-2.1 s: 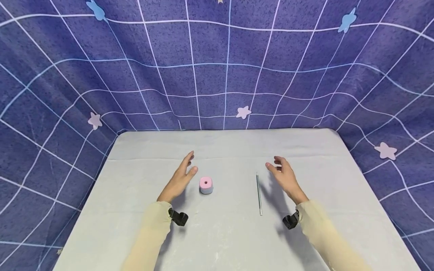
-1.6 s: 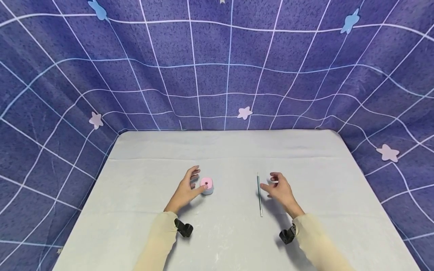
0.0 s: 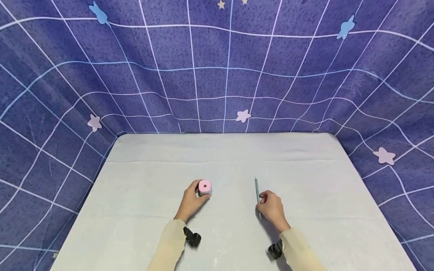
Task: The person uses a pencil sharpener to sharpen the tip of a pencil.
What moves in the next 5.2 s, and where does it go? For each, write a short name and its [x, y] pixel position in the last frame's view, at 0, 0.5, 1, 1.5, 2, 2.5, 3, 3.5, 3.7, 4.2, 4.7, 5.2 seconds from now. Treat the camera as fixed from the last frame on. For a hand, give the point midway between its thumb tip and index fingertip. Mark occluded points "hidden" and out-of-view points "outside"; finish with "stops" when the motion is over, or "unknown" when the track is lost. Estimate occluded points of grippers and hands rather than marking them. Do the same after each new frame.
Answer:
pink and blue pencil sharpener: [205, 188] [201, 183] [199, 177] [201, 175] [208, 175] [211, 178] [217, 180] [219, 182] [217, 182] [216, 186] stops
green striped pencil: [258, 196] [264, 188] [271, 181] [263, 177] [257, 176] [250, 179] [242, 181] [241, 181] [240, 182] [239, 184] stops
left hand: [202, 188] [198, 183] [198, 177] [199, 175] [204, 176] [207, 177] [213, 179] [215, 181] [215, 182] [215, 187] [217, 190] [217, 186]
right hand: [256, 202] [261, 194] [265, 186] [263, 184] [261, 182] [253, 181] [246, 182] [243, 182] [242, 182] [241, 184] [240, 184] [238, 188]

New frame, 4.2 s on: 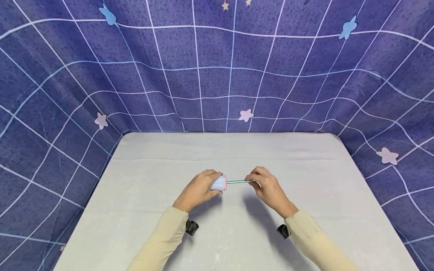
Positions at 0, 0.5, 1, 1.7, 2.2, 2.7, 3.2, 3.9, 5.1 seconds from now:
pink and blue pencil sharpener: [219, 183] [219, 185] [220, 183] [218, 184] [216, 185] [224, 192] [216, 180] [224, 188] [219, 186]
green striped pencil: [241, 181] [241, 183] [241, 183] [240, 183] [238, 186] [241, 191] [237, 181] [243, 187] [240, 185]
right hand: [243, 182] [242, 182] [241, 185] [238, 184] [236, 184] [237, 193] [235, 180] [236, 188] [232, 187]

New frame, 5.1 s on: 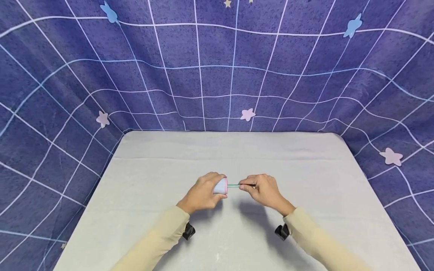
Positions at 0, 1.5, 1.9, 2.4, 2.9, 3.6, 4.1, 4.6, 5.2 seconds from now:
pink and blue pencil sharpener: [220, 186] [222, 186] [220, 178] [218, 181] [224, 186] [217, 174] [217, 179] [221, 188] [220, 181]
green striped pencil: [241, 185] [241, 185] [239, 177] [238, 182] [242, 185] [237, 174] [237, 180] [240, 187] [240, 182]
left hand: [222, 187] [224, 185] [220, 177] [222, 184] [224, 183] [219, 173] [222, 183] [225, 186] [221, 181]
right hand: [233, 187] [234, 188] [234, 177] [237, 178] [235, 185] [235, 171] [236, 176] [236, 187] [234, 184]

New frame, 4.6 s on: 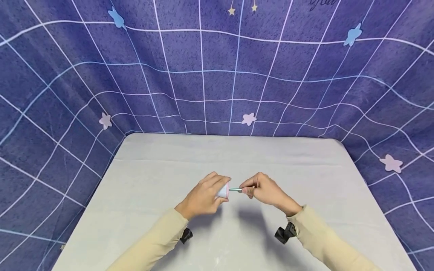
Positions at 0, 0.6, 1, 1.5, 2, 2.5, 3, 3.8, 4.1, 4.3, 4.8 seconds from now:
pink and blue pencil sharpener: [222, 190] [221, 184] [219, 183] [217, 184] [222, 193] [222, 191] [217, 183] [218, 190] [218, 191] [221, 192] [220, 189]

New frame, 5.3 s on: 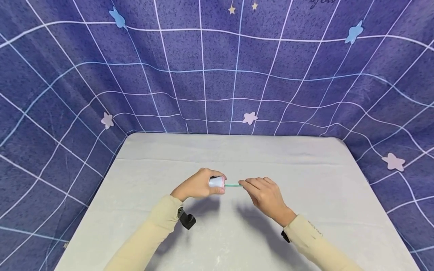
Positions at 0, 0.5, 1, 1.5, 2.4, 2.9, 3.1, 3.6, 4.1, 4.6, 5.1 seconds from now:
pink and blue pencil sharpener: [217, 183] [218, 188] [224, 195] [224, 191] [218, 186] [225, 190] [224, 190] [221, 180] [217, 175] [219, 183] [221, 189]
green striped pencil: [239, 185] [240, 191] [242, 196] [243, 191] [239, 188] [243, 189] [243, 189] [240, 177] [240, 175] [239, 185] [240, 188]
left hand: [222, 187] [223, 195] [227, 198] [226, 192] [223, 191] [226, 189] [226, 189] [223, 179] [222, 178] [222, 189] [224, 192]
right hand: [238, 183] [237, 188] [237, 197] [238, 191] [237, 186] [238, 191] [239, 190] [236, 177] [236, 174] [233, 183] [234, 190]

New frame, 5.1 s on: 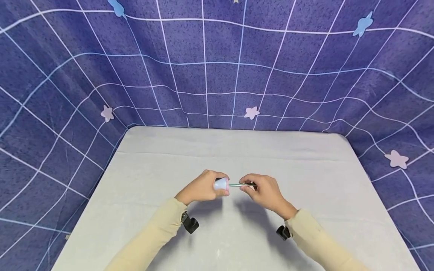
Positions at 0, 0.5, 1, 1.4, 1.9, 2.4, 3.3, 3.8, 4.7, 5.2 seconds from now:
pink and blue pencil sharpener: [222, 184] [219, 182] [228, 194] [221, 186] [221, 182] [222, 182] [223, 180] [219, 176] [220, 182] [223, 191]
green striped pencil: [241, 184] [240, 184] [244, 193] [241, 187] [243, 183] [243, 185] [242, 181] [240, 178] [240, 185] [242, 193]
left hand: [225, 188] [224, 188] [231, 194] [223, 186] [226, 187] [226, 189] [223, 179] [222, 181] [223, 189] [226, 195]
right hand: [235, 186] [235, 183] [239, 194] [237, 189] [242, 182] [238, 184] [237, 182] [241, 178] [235, 185] [236, 195]

